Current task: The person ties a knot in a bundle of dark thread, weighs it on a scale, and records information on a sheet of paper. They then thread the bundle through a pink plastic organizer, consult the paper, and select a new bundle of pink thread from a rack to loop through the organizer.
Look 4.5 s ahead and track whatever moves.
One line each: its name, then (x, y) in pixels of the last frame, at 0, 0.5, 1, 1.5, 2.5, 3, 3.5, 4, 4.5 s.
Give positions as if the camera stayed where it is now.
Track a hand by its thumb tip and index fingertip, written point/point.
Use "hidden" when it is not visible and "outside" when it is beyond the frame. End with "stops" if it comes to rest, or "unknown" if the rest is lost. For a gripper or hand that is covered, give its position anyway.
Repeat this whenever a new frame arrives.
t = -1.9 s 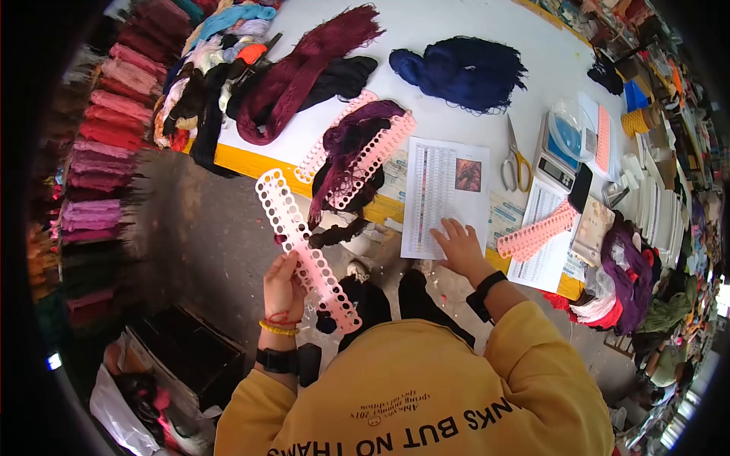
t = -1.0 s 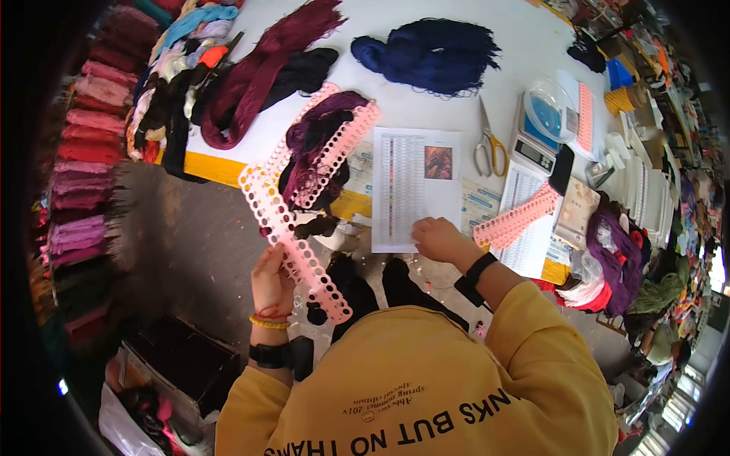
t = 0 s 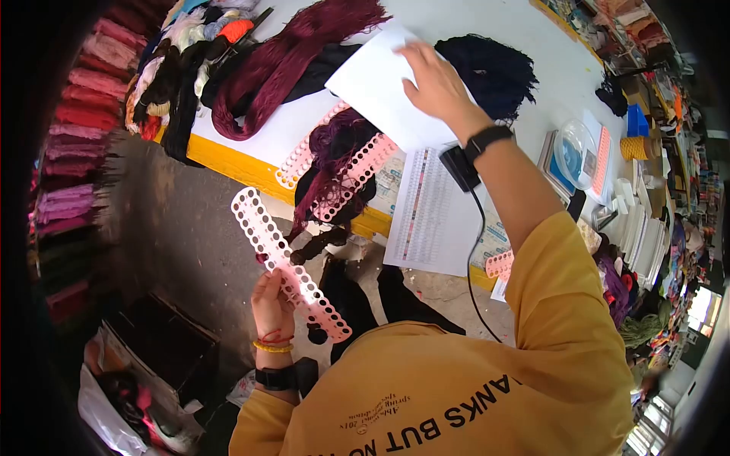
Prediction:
pink plastic thread organizer with dark threads: (284, 264) (294, 253) (299, 254) (311, 248) (149, 326) (87, 309) (83, 249) (72, 242) (70, 255)
stapled printed color chart sheets: (431, 182) (429, 190) (427, 193) (431, 193) (410, 292) (162, 291) (120, 232) (102, 235) (92, 248)
left hand: (275, 271)/(283, 268) (285, 258)/(294, 257) (290, 261)/(299, 258) (300, 253)/(308, 253) (137, 329)/(143, 317) (82, 314)/(85, 306) (82, 256)/(84, 256) (72, 250)/(74, 242) (69, 257)/(70, 253)
right hand: (412, 80)/(403, 54) (434, 160)/(422, 149) (424, 141)/(416, 131) (433, 140)/(430, 136) (399, 288)/(404, 266) (150, 301)/(152, 277) (107, 233)/(114, 212) (76, 234)/(85, 216) (66, 250)/(75, 235)

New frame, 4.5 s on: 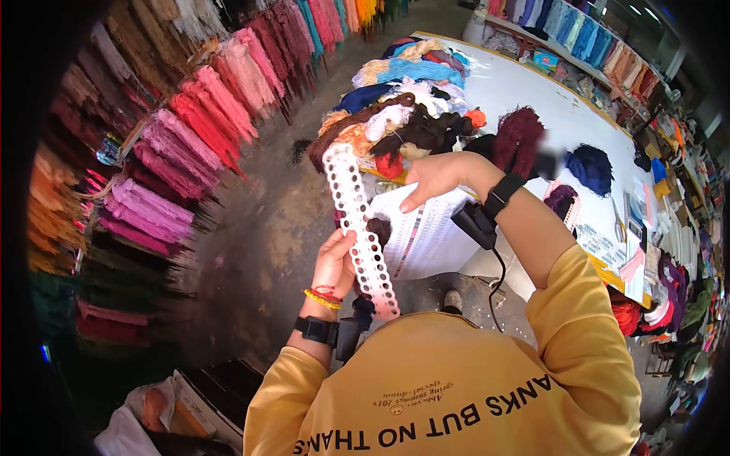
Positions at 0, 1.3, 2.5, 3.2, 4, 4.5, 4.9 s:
pink plastic thread organizer with dark threads: (359, 230) (302, 188) (197, 106) (246, 45) outside outside outside
stapled printed color chart sheets: (427, 234) (352, 162) (232, 97) (272, 43) (354, 3) outside outside
left hand: (353, 233)/(361, 228) (299, 193)/(305, 190) (198, 112)/(199, 109) (246, 48)/(249, 45) outside outside outside
right hand: (406, 212)/(420, 203) (380, 138)/(377, 136) (242, 91)/(248, 93) (283, 39)/(287, 42) (363, 2)/(365, 4) outside outside

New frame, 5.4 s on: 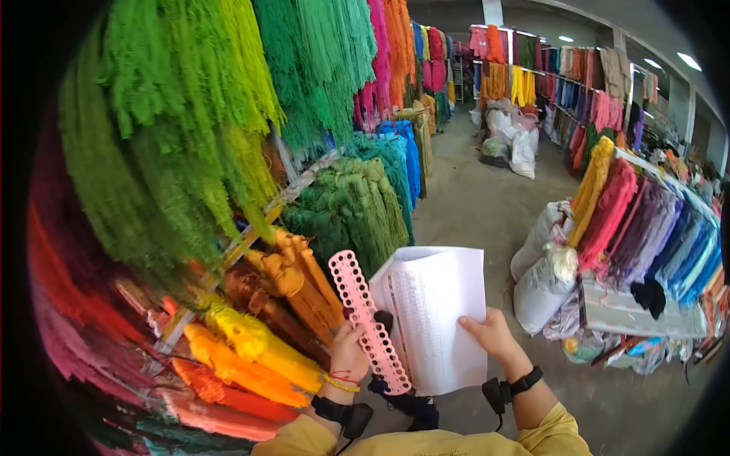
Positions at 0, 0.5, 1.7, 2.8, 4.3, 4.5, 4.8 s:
pink plastic thread organizer with dark threads: (367, 323) (370, 180) (349, 169) stops
stapled printed color chart sheets: (433, 319) (428, 161) (381, 145) stops
magenta thread bundle: hidden hidden hidden hidden hidden (414, 14) (402, 107)
left hand: (363, 323)/(366, 312) (368, 177)/(367, 170) (346, 165)/(344, 164) (379, 159)/(377, 159) unknown
right hand: (462, 318)/(461, 316) (447, 161)/(445, 163) (382, 132)/(381, 135) (416, 78)/(408, 77) unknown

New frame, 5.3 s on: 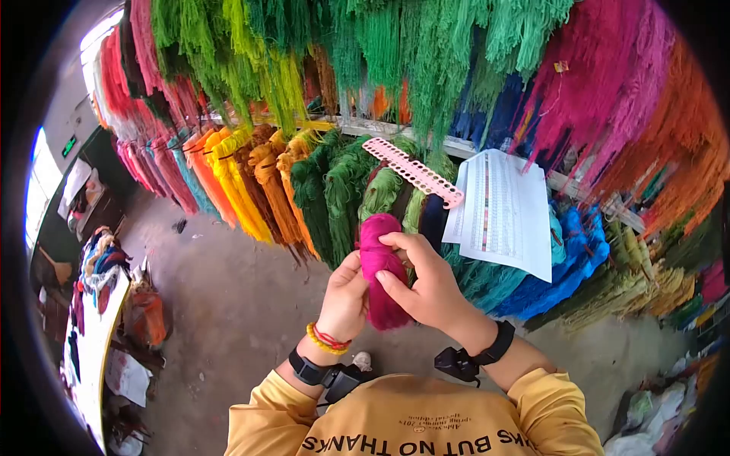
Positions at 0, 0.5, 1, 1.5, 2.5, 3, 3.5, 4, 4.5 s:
magenta thread bundle: (383, 268) (324, 241) (293, 218) (286, 181) (244, 217) (267, 228) (280, 228) stops
left hand: (370, 266)/(376, 248) (314, 249)/(320, 231) (278, 225)/(285, 232) (242, 233)/(243, 226) (219, 181)/(237, 175) (269, 208)/(284, 207) (281, 213)/(296, 208) (280, 213)/(293, 202) (286, 214)/(295, 207)
right hand: (385, 272)/(391, 238) (313, 247)/(320, 239) (300, 216)/(303, 229) (287, 150)/(287, 164) (287, 254)/(293, 246) (284, 223)/(287, 227) (291, 231)/(294, 232) (297, 226)/(298, 230) (303, 229)/(302, 231)

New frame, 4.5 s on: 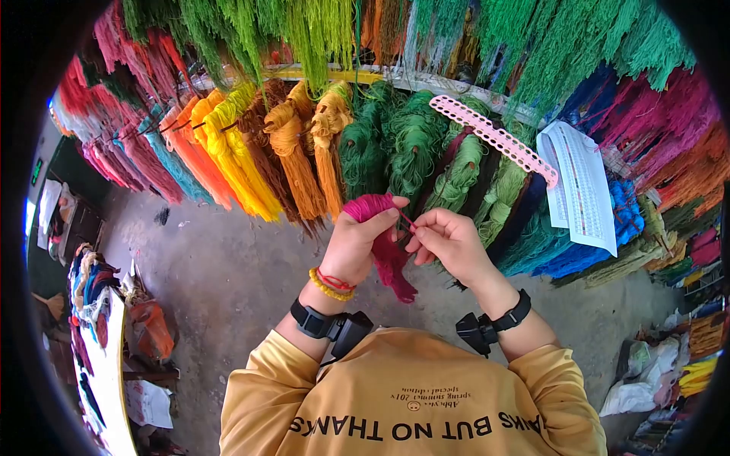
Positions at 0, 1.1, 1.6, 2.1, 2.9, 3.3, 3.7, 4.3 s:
magenta thread bundle: (381, 228) (385, 231) (396, 242) (395, 243) (395, 242) (397, 243) (395, 238) (393, 236)
left hand: (395, 212)/(402, 199) (406, 219)/(411, 205) (396, 206)/(423, 213) (405, 219)/(420, 211) (400, 231)/(422, 220) (392, 212)/(424, 215) (408, 228)/(415, 206) (408, 229)/(413, 209)
right hand: (418, 229)/(413, 230) (419, 237)/(419, 243) (474, 207)/(448, 211) (417, 241)/(414, 242) (446, 227)/(433, 227) (413, 244)/(411, 241) (422, 241)/(421, 243) (410, 241)/(412, 243)

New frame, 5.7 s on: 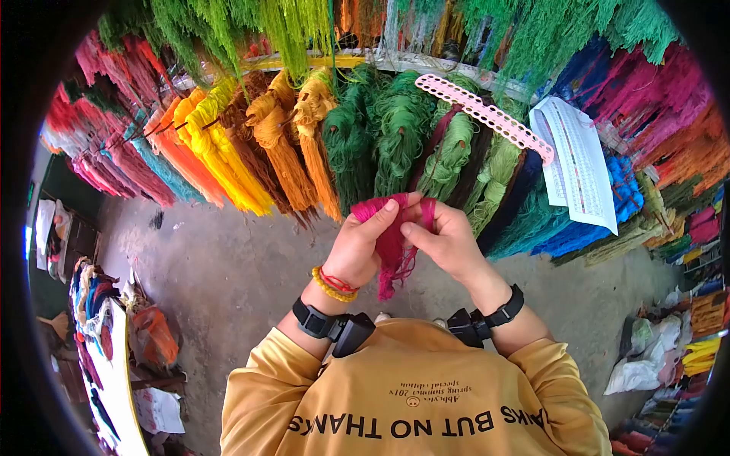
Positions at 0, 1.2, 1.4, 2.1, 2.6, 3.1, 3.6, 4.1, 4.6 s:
magenta thread bundle: (389, 230) (441, 226) (451, 219) (425, 216) (400, 217) (396, 233) (395, 236) (388, 229) (390, 228)
left hand: (392, 201)/(418, 198) (437, 198)/(451, 201) (448, 186)/(470, 188) (437, 212)/(441, 189) (410, 218)/(422, 195) (387, 206)/(416, 201) (396, 212)/(419, 201) (410, 230)/(415, 199) (410, 226)/(413, 201)
right hand: (406, 225)/(401, 223) (463, 213)/(454, 213) (466, 215)/(460, 211) (447, 221)/(445, 226) (430, 219)/(427, 223) (447, 208)/(427, 198) (421, 232)/(417, 237) (425, 229)/(423, 234) (410, 242)/(414, 238)

